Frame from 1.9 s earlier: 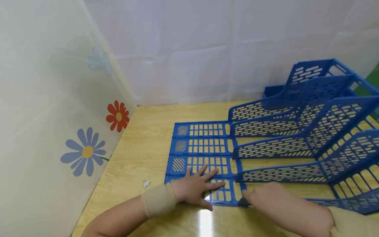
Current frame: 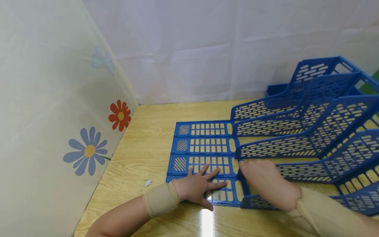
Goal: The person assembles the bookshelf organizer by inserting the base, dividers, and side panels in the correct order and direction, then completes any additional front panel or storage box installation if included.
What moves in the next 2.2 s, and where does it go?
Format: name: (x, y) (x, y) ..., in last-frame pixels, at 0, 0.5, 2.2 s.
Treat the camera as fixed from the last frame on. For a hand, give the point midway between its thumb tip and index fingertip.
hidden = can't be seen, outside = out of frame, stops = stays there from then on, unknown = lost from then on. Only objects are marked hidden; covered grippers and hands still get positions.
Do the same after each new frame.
blue file organizer frame with slotted dividers: (313, 140) hidden (321, 148)

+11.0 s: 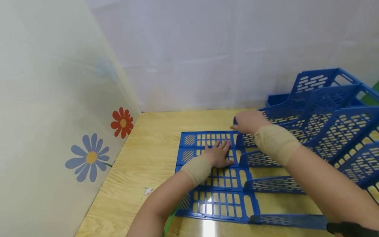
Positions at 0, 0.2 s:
right hand: (247, 127) (247, 117)

